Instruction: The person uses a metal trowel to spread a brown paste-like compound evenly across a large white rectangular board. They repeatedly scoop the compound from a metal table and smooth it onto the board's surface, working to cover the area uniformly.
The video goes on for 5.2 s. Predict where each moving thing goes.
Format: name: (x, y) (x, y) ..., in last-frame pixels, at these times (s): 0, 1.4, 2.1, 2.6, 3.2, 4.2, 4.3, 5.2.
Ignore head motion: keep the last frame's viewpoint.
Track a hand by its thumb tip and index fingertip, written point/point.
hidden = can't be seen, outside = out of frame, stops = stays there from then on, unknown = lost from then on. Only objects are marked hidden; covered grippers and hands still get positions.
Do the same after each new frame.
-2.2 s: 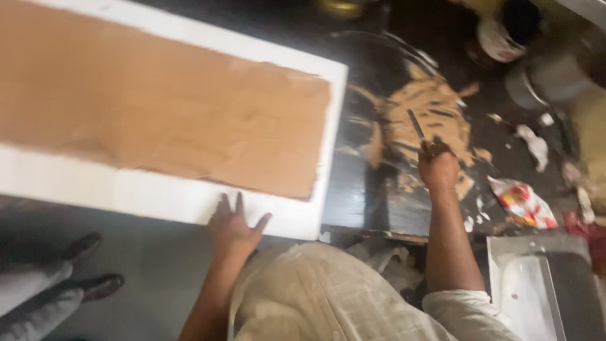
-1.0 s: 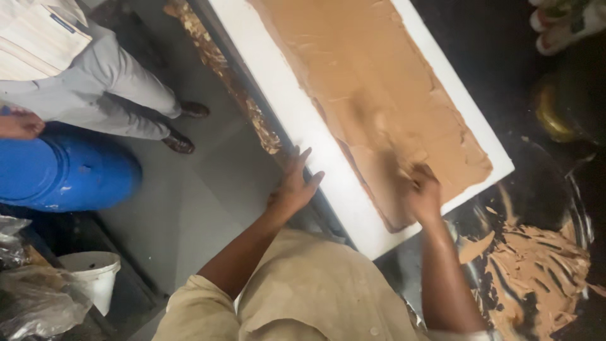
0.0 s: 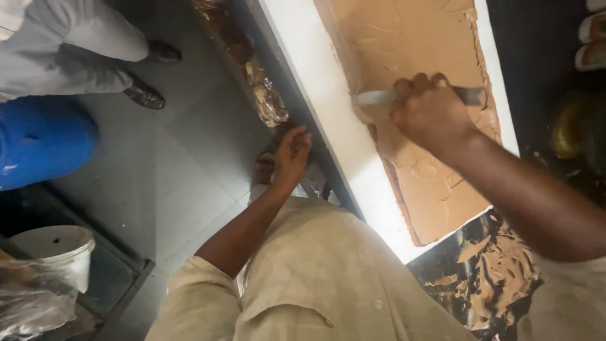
large white board coated with brown paste: (402, 57) (402, 57) (402, 57) (402, 57) (402, 57) (402, 57) (364, 86) (425, 96)
flat metal trowel blade: (407, 97) (557, 272) (528, 299) (428, 202) (434, 171) (451, 122) (477, 137) outside
left hand: (308, 142)/(304, 130) (380, 207)/(386, 164) (373, 220)/(371, 178) (380, 224)/(368, 181) (342, 206)/(347, 173) (355, 203)/(339, 191) (367, 205)/(355, 194) (360, 203)/(355, 181)
right hand: (418, 114)/(416, 109) (539, 286)/(553, 280) (537, 296)/(530, 284) (443, 224)/(439, 216) (446, 186)/(440, 180) (455, 140)/(451, 133) (482, 150)/(481, 148) outside

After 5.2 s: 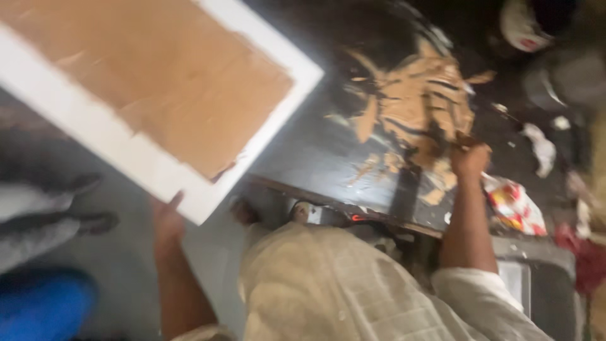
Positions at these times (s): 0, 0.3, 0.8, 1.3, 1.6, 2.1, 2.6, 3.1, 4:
large white board coated with brown paste: (142, 71) (143, 69) (143, 105) (135, 99) (123, 95) stops
flat metal trowel blade: (456, 133) (453, 131) (353, 120) (194, 180) (205, 145) (140, 163) (158, 170) (53, 87) outside
left hand: (181, 196)/(166, 182) (186, 203)/(146, 196) (178, 215)/(147, 214) (152, 215)/(129, 211) (140, 219)/(132, 206) (131, 215)/(141, 201) (134, 214)/(144, 202) (143, 213)/(153, 203) (129, 219)/(136, 211)
right hand: (453, 140)/(463, 136) (444, 136)/(448, 138) (366, 130)/(362, 130) (217, 187)/(217, 183) (217, 156)/(217, 154) (142, 167)/(142, 163) (166, 173)/(168, 165) (73, 102)/(68, 97) (9, 71)/(16, 65)

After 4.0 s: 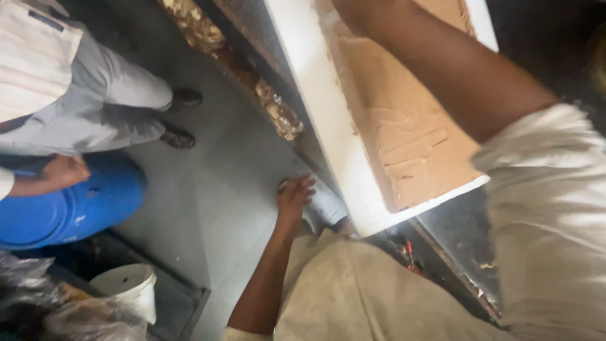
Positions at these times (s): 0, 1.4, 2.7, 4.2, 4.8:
large white board coated with brown paste: (388, 85) (373, 114) (327, 107) (433, 45) (364, 79)
flat metal trowel blade: (333, 17) (588, 201) (557, 188) outside outside
left hand: (304, 186)/(308, 180) (276, 258)/(264, 226) (348, 261)/(318, 245) (387, 229)/(363, 211) (501, 330)/(527, 301)
right hand: (343, 27)/(347, 23) (575, 218)/(574, 224) (535, 192)/(536, 185) outside outside

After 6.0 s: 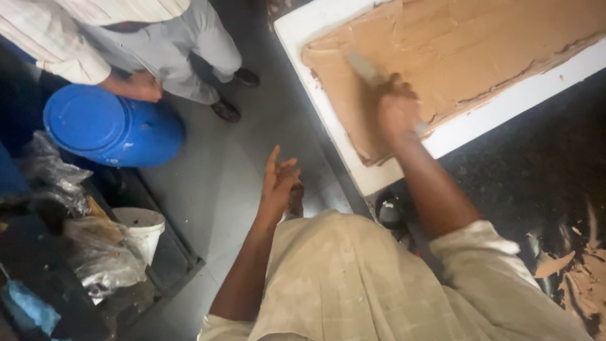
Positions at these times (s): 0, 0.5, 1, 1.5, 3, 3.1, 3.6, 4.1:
flat metal trowel blade: (381, 85) (329, 15) (329, 34) (339, 57) (526, 304) (520, 293) (359, 144) (361, 115)
left hand: (292, 177)/(277, 150) (279, 172)/(265, 148) (276, 164)/(262, 144) (285, 160)/(274, 138) (500, 292)/(514, 262) (483, 268)/(495, 237) (334, 219)/(339, 189) (273, 205)/(272, 181)
right hand: (384, 91)/(386, 86) (319, 43)/(318, 43) (315, 61)/(313, 57) (323, 80)/(320, 73) (528, 316)/(524, 312) (528, 305)/(521, 293) (367, 162)/(368, 157) (363, 121)/(367, 116)

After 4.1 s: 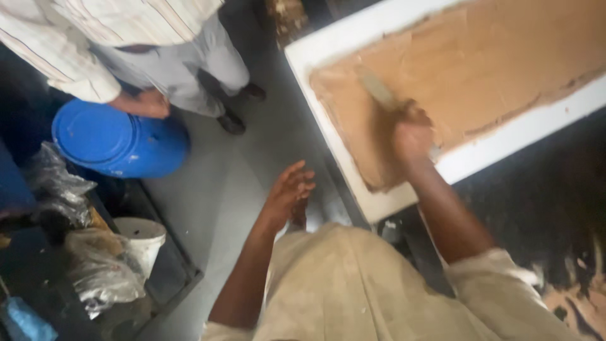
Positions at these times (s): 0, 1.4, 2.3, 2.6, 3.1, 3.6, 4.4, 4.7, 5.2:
flat metal trowel blade: (394, 106) (365, 97) (492, 179) outside outside (478, 255) (384, 211) (405, 193) (378, 197)
left hand: (303, 186)/(302, 164) (285, 182)/(286, 165) (377, 208)/(387, 188) (472, 286)/(484, 268) (501, 335)/(510, 312) (401, 251)/(404, 230) (312, 224)/(313, 209) (311, 226)/(313, 213) (305, 224)/(307, 213)
right hand: (396, 112)/(400, 107) (350, 128)/(351, 125) (489, 198)/(491, 186) outside outside (481, 276)/(476, 268) (389, 229)/(391, 216) (405, 195)/(410, 195) (381, 206)/(382, 199)

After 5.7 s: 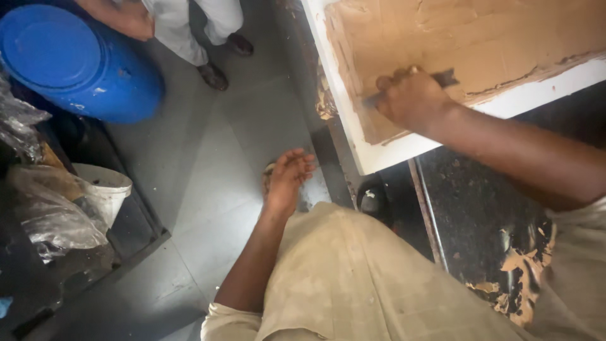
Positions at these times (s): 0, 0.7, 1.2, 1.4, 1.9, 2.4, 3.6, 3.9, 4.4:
large white board coated with brown paste: (459, 43) (459, 43) (459, 43) (459, 43) (459, 43) (434, 50) (435, 40) (449, 43) (449, 50)
flat metal trowel blade: (405, 91) (379, 36) (377, 33) (401, 91) (396, 98) (402, 63) (417, 97) (404, 100) (418, 100)
left hand: (300, 162)/(302, 151) (294, 165)/(296, 152) (292, 163)/(293, 151) (293, 161)/(295, 147) (318, 155)/(317, 144) (350, 157)/(320, 135) (367, 141)/(327, 108) (365, 143)/(329, 105) (321, 166)/(300, 148)
right hand: (402, 106)/(394, 100) (369, 47)/(369, 42) (364, 44)/(366, 43) (386, 105)/(386, 104) (387, 116)/(385, 110) (396, 73)/(393, 60) (409, 112)/(406, 104) (399, 118)/(402, 113) (421, 113)/(418, 108)

